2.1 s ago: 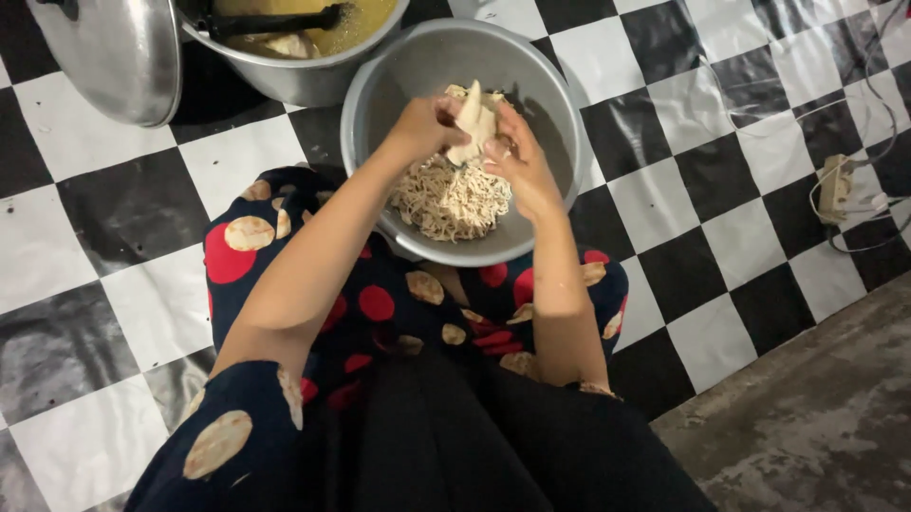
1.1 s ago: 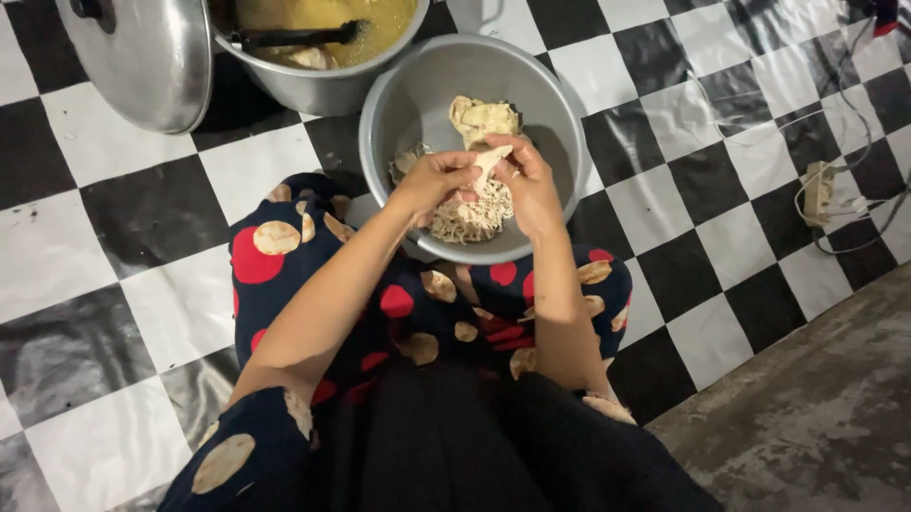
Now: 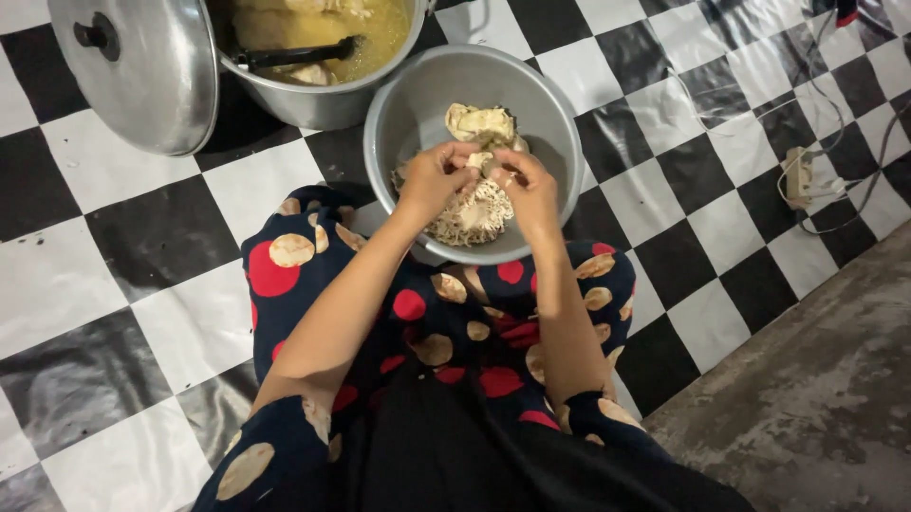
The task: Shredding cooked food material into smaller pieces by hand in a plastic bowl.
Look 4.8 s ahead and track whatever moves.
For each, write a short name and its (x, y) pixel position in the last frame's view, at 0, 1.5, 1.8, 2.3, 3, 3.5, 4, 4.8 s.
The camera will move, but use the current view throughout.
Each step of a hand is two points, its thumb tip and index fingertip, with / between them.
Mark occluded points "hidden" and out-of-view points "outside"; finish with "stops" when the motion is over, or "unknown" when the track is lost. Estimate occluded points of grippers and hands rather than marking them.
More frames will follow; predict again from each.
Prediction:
pale strip of cooked chicken meat: (478, 161) (482, 162) (485, 168) (482, 163) (486, 170) (488, 170) (481, 162) (503, 161)
right hand: (489, 171)/(496, 156) (490, 170)/(494, 150) (501, 166)/(494, 160) (513, 167)/(497, 163) (493, 170)/(491, 162) (499, 166)/(493, 160) stops

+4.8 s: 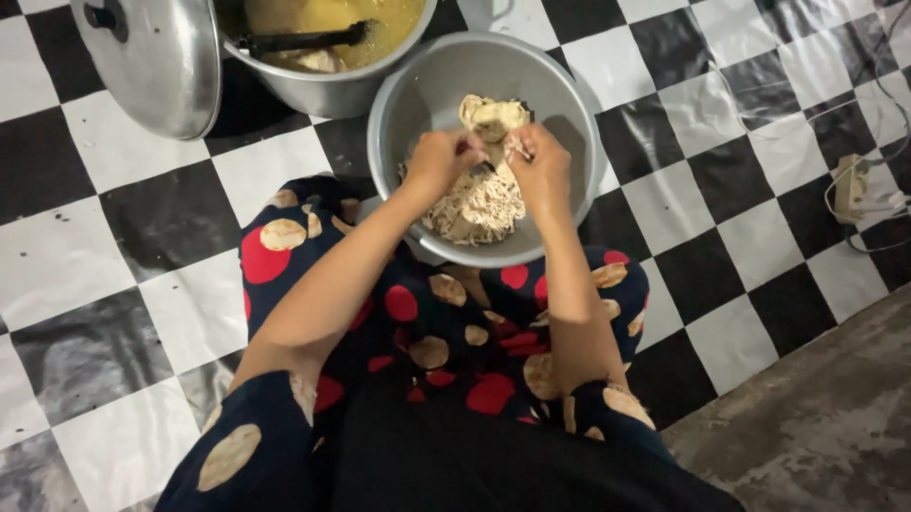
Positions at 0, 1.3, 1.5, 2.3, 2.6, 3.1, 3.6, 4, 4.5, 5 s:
pale strip of cooked chicken meat: (518, 151) (474, 142) (466, 148) (478, 160) (473, 146) (477, 154) (477, 152) (477, 154) (482, 156) (469, 154)
left hand: (480, 160)/(479, 153) (462, 144)/(464, 130) (464, 153)/(465, 137) (477, 167)/(471, 158) (476, 154)/(469, 150) (473, 159)/(470, 152) (469, 159)/(469, 154) (471, 161)/(469, 153) (468, 162)/(474, 156) (465, 163)/(452, 117)
right hand: (513, 152)/(512, 139) (511, 151)/(508, 133) (488, 150)/(491, 126) (485, 159)/(492, 141) (503, 152)/(499, 143) (498, 155)/(493, 145) (496, 155)/(491, 146) (488, 157)/(487, 149) (483, 157)/(485, 146) (474, 164)/(480, 139)

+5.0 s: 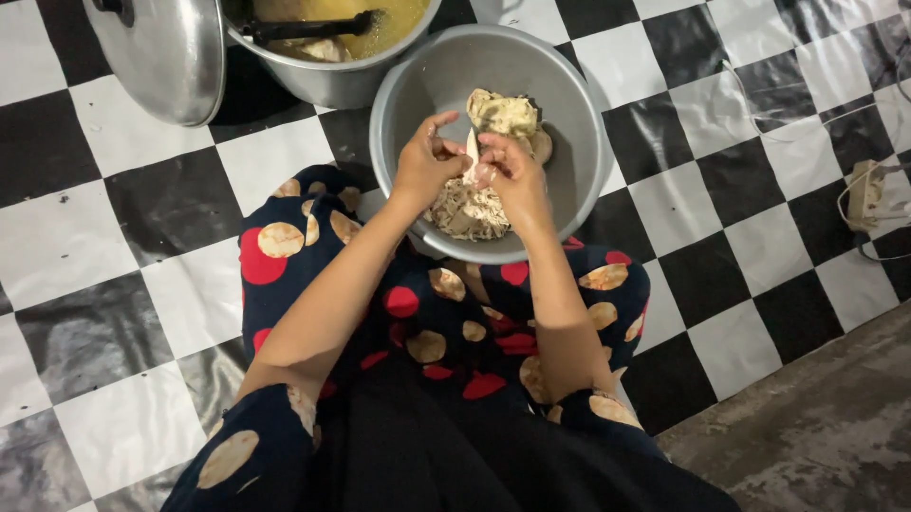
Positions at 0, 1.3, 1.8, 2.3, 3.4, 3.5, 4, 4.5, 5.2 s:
pale strip of cooked chicken meat: (471, 155) (469, 156) (474, 154) (474, 159) (477, 163) (479, 159) (480, 159) (499, 161) (502, 160)
left hand: (466, 164)/(454, 117) (474, 158)/(468, 150) (475, 165)/(475, 142) (480, 172)/(474, 141) (475, 172)/(474, 139) (474, 164)/(471, 135) (470, 166)/(469, 132) (475, 160)/(475, 151) (480, 170)/(477, 169)
right hand: (476, 165)/(482, 140) (498, 163)/(491, 151) (484, 168)/(486, 158) (487, 169)/(490, 157) (492, 164)/(489, 152) (507, 157)/(499, 151) (497, 167)/(490, 154) (505, 158)/(505, 145) (495, 168)/(491, 153)

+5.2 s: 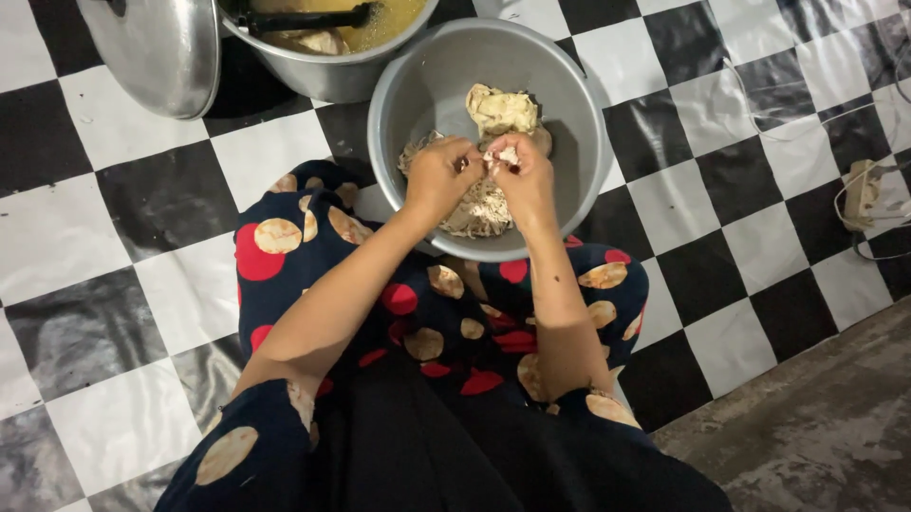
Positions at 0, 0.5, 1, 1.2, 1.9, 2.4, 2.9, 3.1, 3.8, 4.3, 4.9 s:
pale strip of cooked chicken meat: (504, 156) (521, 150) (482, 151) (481, 143) (472, 144) (464, 142) (468, 148) (464, 143) (454, 132) (476, 150) (486, 156)
left hand: (481, 166)/(478, 165) (454, 153)/(481, 140) (476, 167)/(474, 153) (473, 159)/(470, 144) (476, 156)/(465, 145) (473, 158)/(467, 134) (476, 165)/(473, 132) (473, 161)/(471, 131) (463, 141)/(469, 130) (473, 167)/(476, 134) (467, 162)/(470, 132)
right hand: (496, 165)/(492, 149) (512, 152)/(510, 142) (485, 158)/(495, 142) (505, 147)/(511, 135) (497, 157)/(501, 134) (506, 160)/(494, 149) (487, 165)/(491, 146) (492, 166)/(490, 153) (512, 157)/(502, 148) (484, 159)/(483, 145) (507, 157)/(495, 144)

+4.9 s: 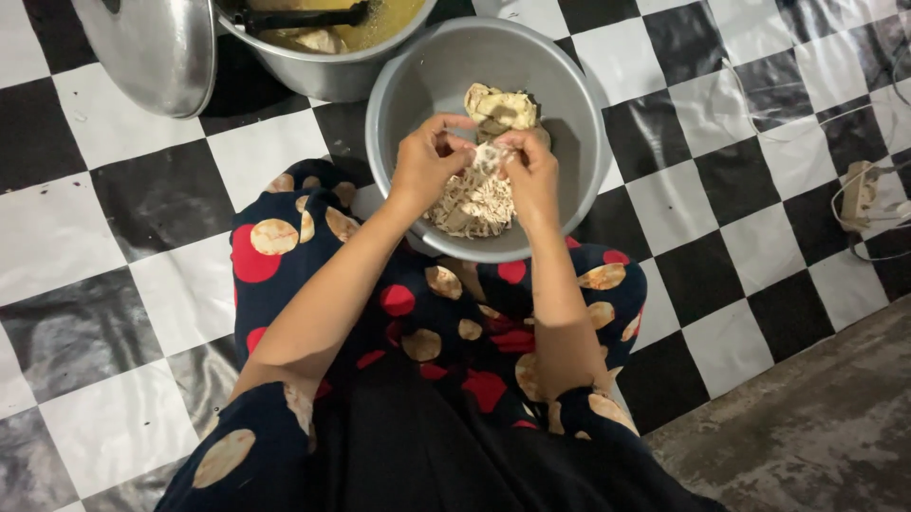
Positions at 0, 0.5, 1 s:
left hand: (468, 159)/(473, 129) (478, 155)/(477, 146) (482, 163)/(480, 151)

